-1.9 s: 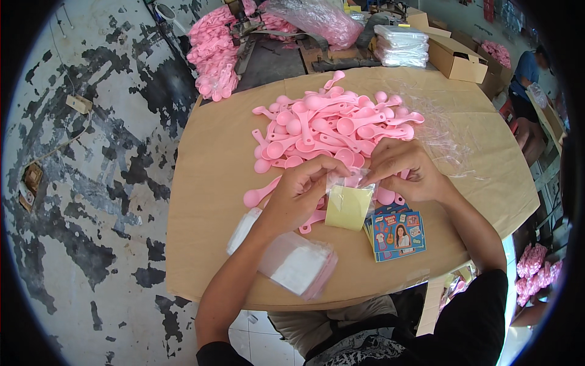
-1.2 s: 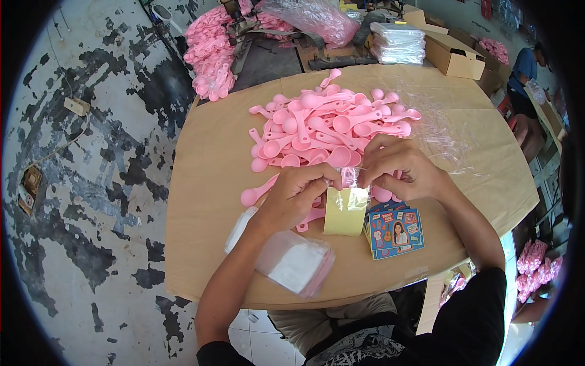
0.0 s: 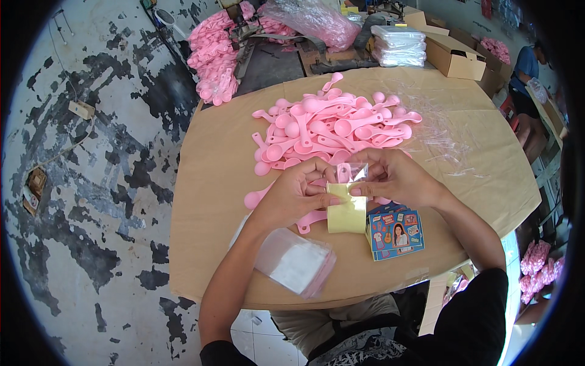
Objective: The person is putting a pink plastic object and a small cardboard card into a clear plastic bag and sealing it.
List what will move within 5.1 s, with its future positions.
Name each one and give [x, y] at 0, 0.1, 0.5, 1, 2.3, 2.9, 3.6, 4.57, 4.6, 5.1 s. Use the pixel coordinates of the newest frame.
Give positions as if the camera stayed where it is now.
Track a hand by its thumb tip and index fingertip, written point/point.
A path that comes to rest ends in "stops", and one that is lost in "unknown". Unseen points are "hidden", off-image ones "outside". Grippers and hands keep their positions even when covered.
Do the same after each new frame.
clear bag packed with pink spoon and card: [347, 199] [348, 196] [467, 237] hidden hidden hidden hidden hidden hidden hidden
clear plastic bag: hidden hidden [288, 259] [284, 252] [289, 161] [299, 163] [321, 180] [305, 170] [304, 169] [279, 164]
blue picture card with yellow back: [396, 234] [396, 234] [396, 234] [396, 234] [385, 212] [340, 182] [329, 184] [273, 173] [271, 173] [247, 165]
pink plastic spoon: [316, 217] [316, 217] [316, 217] [316, 217] [316, 217] [316, 217] [316, 217] [316, 217] [316, 217] [323, 206]
left hand: [338, 202]/[334, 179] [339, 201]/[337, 170] [275, 246]/[279, 221] [287, 277]/[286, 263] [303, 150]/[312, 146] [311, 158]/[320, 150] [341, 184]/[344, 169] [324, 185]/[307, 147] [319, 181]/[301, 145] [285, 158]/[267, 134]
right hand: [356, 193]/[351, 169] [359, 190]/[349, 163] [472, 213]/[458, 198] [322, 248]/[328, 237] [390, 209]/[390, 208] [353, 177]/[351, 174] [350, 188]/[343, 185] [371, 136]/[356, 152] [371, 141]/[358, 155] [350, 203]/[343, 195]

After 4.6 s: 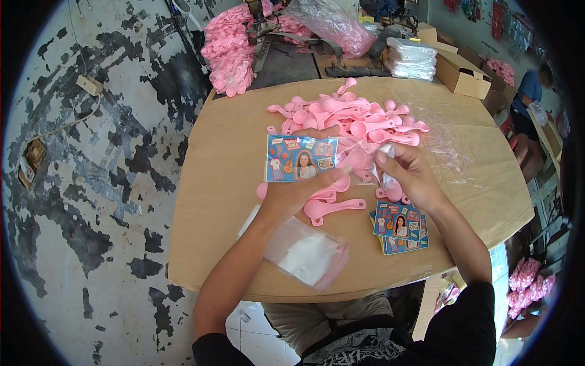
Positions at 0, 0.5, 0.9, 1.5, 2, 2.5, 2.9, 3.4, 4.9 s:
clear plastic bag: [329, 160] [304, 153] [297, 145] [349, 163] [380, 166] [352, 194] [350, 198] [353, 207] [359, 187]
blue picture card with yellow back: [301, 159] [277, 150] [269, 144] [323, 164] [394, 185] [352, 216] [349, 215] [349, 224] [359, 196]
pink plastic spoon: [334, 207] [339, 199] [388, 145] [367, 164] [379, 158] [353, 184] [352, 183] [356, 190] [366, 166]
left hand: [340, 174]/[324, 139] [310, 149]/[293, 125] [291, 143]/[280, 115] [344, 176]/[330, 139] [382, 181]/[376, 136] [353, 163]/[360, 152] [341, 159]/[351, 152] [347, 175]/[356, 158] [350, 157]/[361, 150]
right hand: [391, 141]/[376, 154] [362, 200]/[355, 192] [415, 147]/[404, 144] [394, 159]/[388, 152] [370, 124]/[375, 125] [364, 147]/[359, 140] [359, 155]/[356, 142] [368, 160]/[370, 152] [379, 169]/[371, 157]

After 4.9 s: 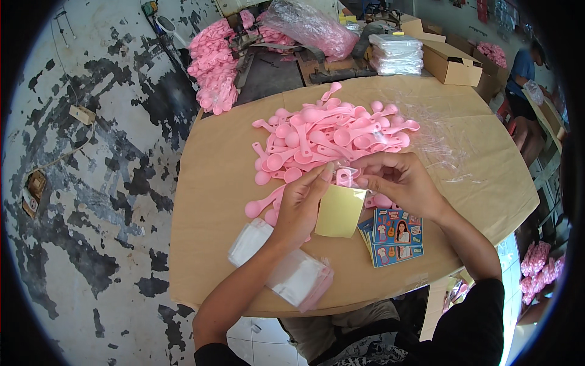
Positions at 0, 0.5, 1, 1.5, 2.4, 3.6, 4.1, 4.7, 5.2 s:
clear plastic bag: hidden hidden hidden [283, 267] [283, 267] [320, 201] [313, 171] [310, 170] [335, 182]
blue picture card with yellow back: [399, 227] [399, 227] [399, 227] [399, 227] [399, 227] [399, 227] [376, 179] [348, 192] [335, 180]
left hand: [329, 172]/[342, 162] [327, 179]/[335, 170] [321, 191]/[334, 188] [340, 208]/[329, 190] [283, 295]/[279, 281] [316, 186]/[332, 172] [316, 162]/[324, 157] [319, 168]/[328, 156] [350, 194]/[355, 180]
right hand: [361, 181]/[352, 169] [371, 176]/[357, 169] [384, 189]/[368, 190] [383, 178]/[365, 161] [381, 236]/[380, 226] [372, 220]/[367, 211] [386, 183]/[383, 182] [360, 194]/[356, 191] [357, 191]/[349, 189]

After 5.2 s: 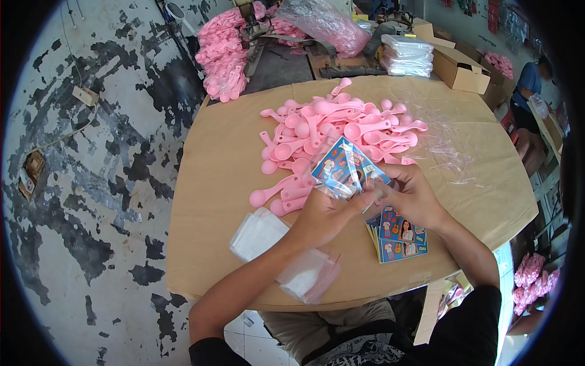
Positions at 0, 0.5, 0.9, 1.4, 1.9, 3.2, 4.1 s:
clear plastic bag: [347, 174] [355, 194] [320, 176] [319, 174] [306, 169] [343, 178] [364, 182]
blue picture card with yellow back: [349, 171] [339, 191] [303, 173] [301, 170] [288, 165] [320, 178] hidden
pink plastic spoon: [394, 188] [394, 188] [394, 188] [395, 169] [405, 166] [370, 179] [360, 189]
left hand: [363, 186]/[367, 173] [378, 206]/[372, 163] [337, 180]/[323, 152] [335, 174]/[329, 154] [320, 165]/[309, 142] [350, 188]/[334, 147] [370, 205]/[371, 166]
right hand: [369, 185]/[360, 182] [365, 189]/[370, 194] [411, 178]/[402, 169] [411, 166]/[404, 155] [412, 175]/[406, 179] [402, 178]/[399, 177] [408, 155]/[402, 126]

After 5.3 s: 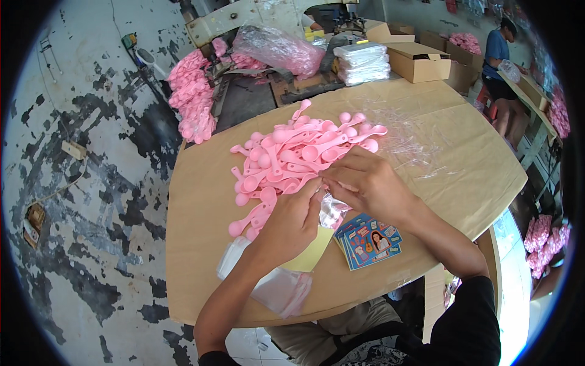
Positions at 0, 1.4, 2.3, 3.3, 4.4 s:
clear plastic bag: [322, 224] [311, 213] [318, 214] [316, 222] [320, 198]
blue picture card with yellow back: [309, 250] [312, 227] [318, 221] [316, 227] [317, 204]
pink plastic spoon: [331, 215] [312, 193] [316, 191] [317, 200] [325, 175]
left hand: [318, 197]/[323, 187] [295, 180]/[311, 171] [305, 191]/[318, 182] [312, 213]/[300, 209] [303, 207]/[295, 180]
right hand: [332, 188]/[329, 174] [327, 196]/[321, 185] [341, 188]/[327, 180] [357, 195]/[339, 200] [344, 208]/[325, 164]

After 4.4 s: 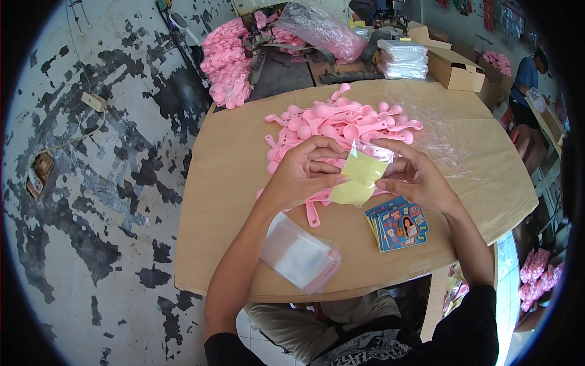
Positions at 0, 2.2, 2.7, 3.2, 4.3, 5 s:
clear plastic bag: [294, 253] [294, 253] [294, 253] [294, 253] [291, 239] [317, 136]
left hand: [344, 180]/[340, 152] [229, 243]/[229, 239] [226, 245]/[225, 241] [226, 244]/[225, 241] [288, 272]/[288, 261] [327, 130]/[345, 130]

